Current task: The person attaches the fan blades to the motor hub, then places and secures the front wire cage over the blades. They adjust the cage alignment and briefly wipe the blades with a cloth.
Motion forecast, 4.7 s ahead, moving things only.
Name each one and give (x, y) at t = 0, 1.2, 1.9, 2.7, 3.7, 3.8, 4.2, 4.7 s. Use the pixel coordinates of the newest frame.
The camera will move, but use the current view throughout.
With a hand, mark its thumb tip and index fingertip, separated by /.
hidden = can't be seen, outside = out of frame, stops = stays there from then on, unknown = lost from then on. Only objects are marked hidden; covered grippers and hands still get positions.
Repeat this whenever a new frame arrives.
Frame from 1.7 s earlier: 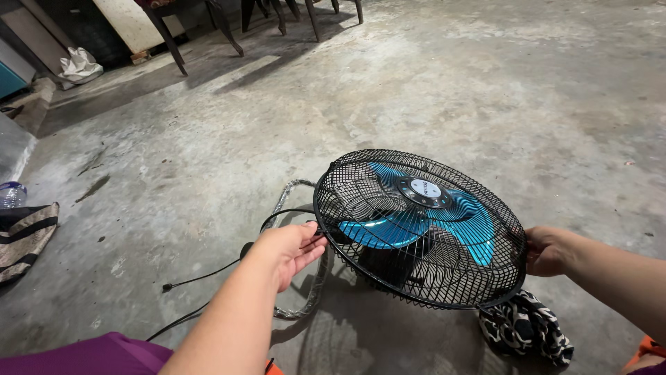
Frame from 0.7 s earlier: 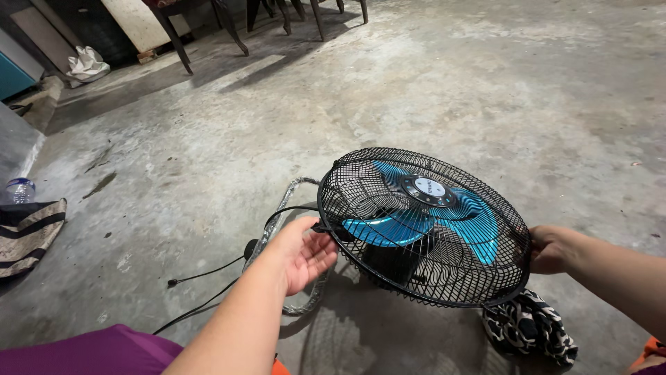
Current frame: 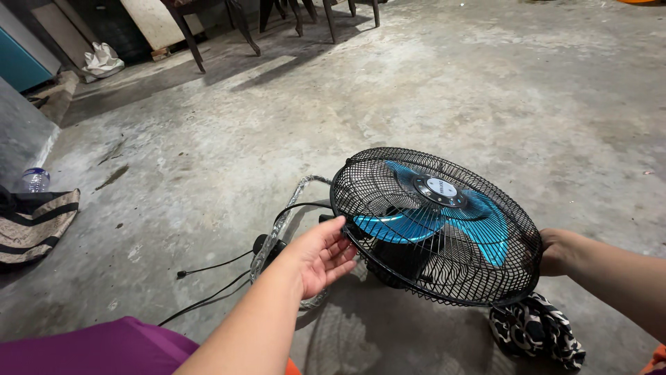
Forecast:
black wire-cage fan with blue blades: (429, 229) (429, 229) (427, 207) (419, 219) (414, 222) (415, 224) (422, 228) (428, 230)
left hand: (341, 223)/(344, 234) (354, 230)/(355, 236) (394, 216)/(394, 221) (396, 230)/(398, 234) (380, 246)/(371, 233) (382, 247)/(377, 236) (383, 253)/(389, 249) (366, 269)/(368, 269)
right hand: (511, 244)/(497, 237) (524, 247)/(517, 244) (536, 235)/(536, 236) (525, 268)/(518, 276) (500, 272)/(498, 278) (500, 272)/(497, 276) (512, 300)/(524, 313) (530, 185)/(527, 191)

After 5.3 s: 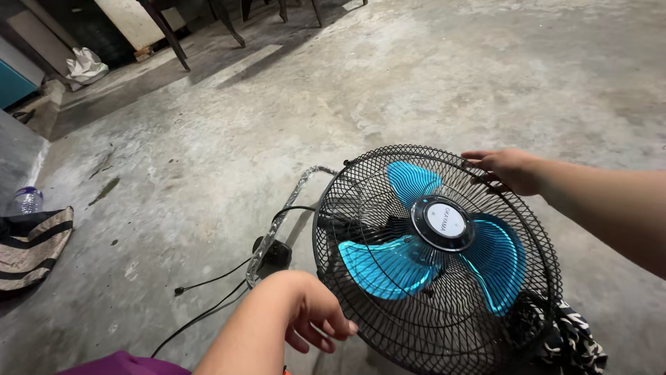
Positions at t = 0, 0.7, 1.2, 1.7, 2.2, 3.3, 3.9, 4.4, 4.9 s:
left hand: (351, 336)/(340, 339) (350, 340)/(342, 339) (347, 338)/(342, 335) (318, 284)/(324, 263) (318, 274)/(332, 240) (310, 231)/(324, 220) (309, 232)/(316, 210) stops
right hand: (473, 164)/(461, 158) (467, 164)/(458, 172) (460, 163)/(460, 174) (463, 167)/(460, 170) (461, 169)/(458, 171) (461, 167)/(460, 172) (462, 167)/(460, 173) (468, 169)/(462, 172) (468, 170)/(459, 172)

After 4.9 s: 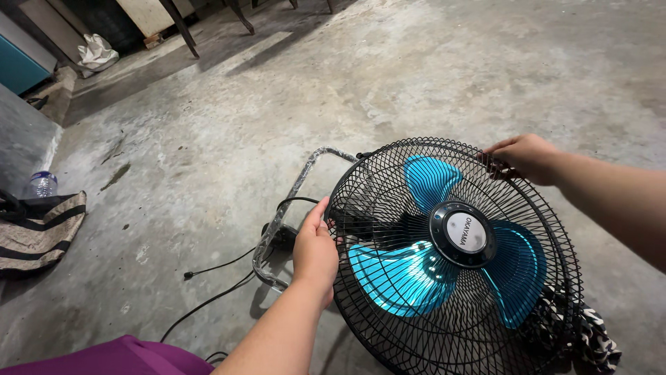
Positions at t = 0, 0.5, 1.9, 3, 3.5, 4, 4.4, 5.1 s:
left hand: (321, 221)/(330, 199) (321, 223)/(331, 202) (321, 221)/(325, 201) (324, 277)/(326, 273) (327, 273)/(329, 268) (322, 265)/(322, 268) (322, 269)/(320, 271) (322, 271)/(318, 274)
right hand: (491, 155)/(481, 157) (491, 157)/(482, 159) (485, 154)/(480, 160) (493, 150)/(485, 162) (498, 152)/(490, 164) stops

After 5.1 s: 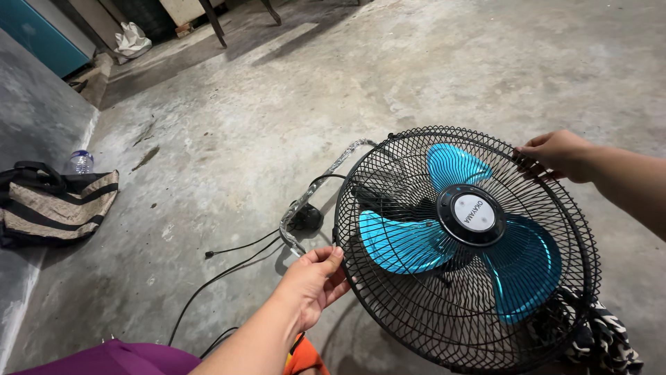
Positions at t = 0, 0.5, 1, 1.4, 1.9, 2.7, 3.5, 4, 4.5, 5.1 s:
black wire-cage fan with blue blades: (458, 244) (451, 245) (447, 255) (449, 259) (483, 266) (485, 268) (484, 269) (483, 267) (487, 267) (481, 267)
left hand: (340, 251)/(337, 253) (336, 259)/(340, 256) (359, 340)/(361, 342) (370, 195)/(358, 171) (501, 148)/(497, 150) (521, 143)/(495, 148) (516, 145)/(491, 151) (504, 138)/(483, 146) (504, 136)/(482, 142) (506, 150)/(496, 152)
right hand: (516, 151)/(518, 160) (515, 150)/(515, 166) (511, 129)/(497, 139) (519, 146)/(499, 143) (530, 148)/(512, 152) (519, 152)/(510, 156) (518, 154)/(505, 156) (510, 144)/(499, 150) (510, 143)/(500, 147) (526, 138)/(518, 146)

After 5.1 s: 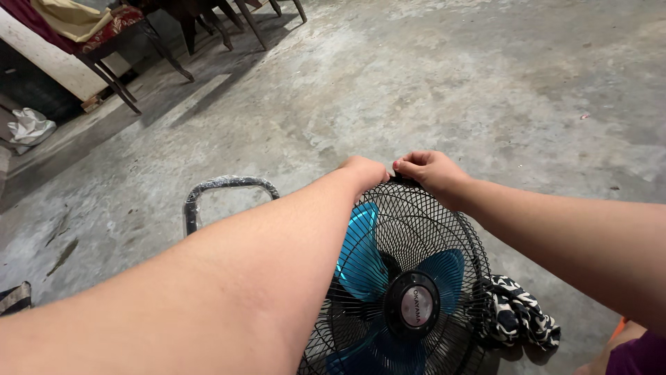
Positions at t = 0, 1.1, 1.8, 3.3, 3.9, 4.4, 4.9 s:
black wire-cage fan with blue blades: (395, 285) (396, 283) (401, 285) (351, 309) (348, 314) (346, 308) (348, 305)
left hand: (386, 176)/(382, 177) (390, 177)/(381, 177) (390, 180)/(379, 176) (273, 268)/(277, 259) (272, 267)/(278, 266) (273, 269)/(276, 263) (274, 270)/(274, 263)
right hand: (396, 163)/(394, 170) (401, 161)/(399, 166) (398, 166)/(399, 173) (271, 271)/(266, 261) (263, 283)/(263, 267) (256, 257)/(261, 246) (256, 255)/(270, 248)

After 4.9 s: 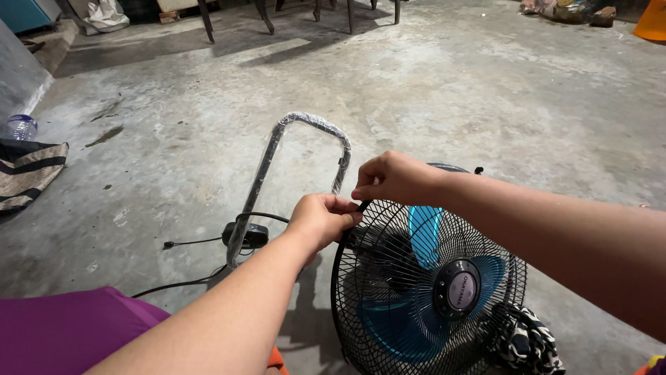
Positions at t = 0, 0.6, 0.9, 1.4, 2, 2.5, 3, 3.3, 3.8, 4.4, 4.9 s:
black wire-cage fan with blue blades: (420, 275) (418, 274) (422, 276) (418, 256) (428, 245) (423, 248) (419, 231) (427, 227) stops
left hand: (359, 218)/(357, 213) (361, 215)/(359, 213) (367, 211)/(363, 210) (347, 211)/(339, 228) (368, 229)/(358, 220) (347, 215)/(350, 213) (325, 221)/(319, 214) (349, 244)/(340, 228) (363, 270)/(340, 239) (335, 237)/(325, 221) (390, 298)/(353, 258)
right hand: (356, 197)/(366, 197) (358, 200)/(357, 199) (363, 190)/(362, 188) (387, 147)/(387, 148) (439, 132)/(432, 143) (543, 260)/(536, 272) (528, 282)/(514, 275) (528, 284)/(518, 271) (523, 290)/(516, 280) (518, 288)/(508, 276) (517, 287)/(508, 274)

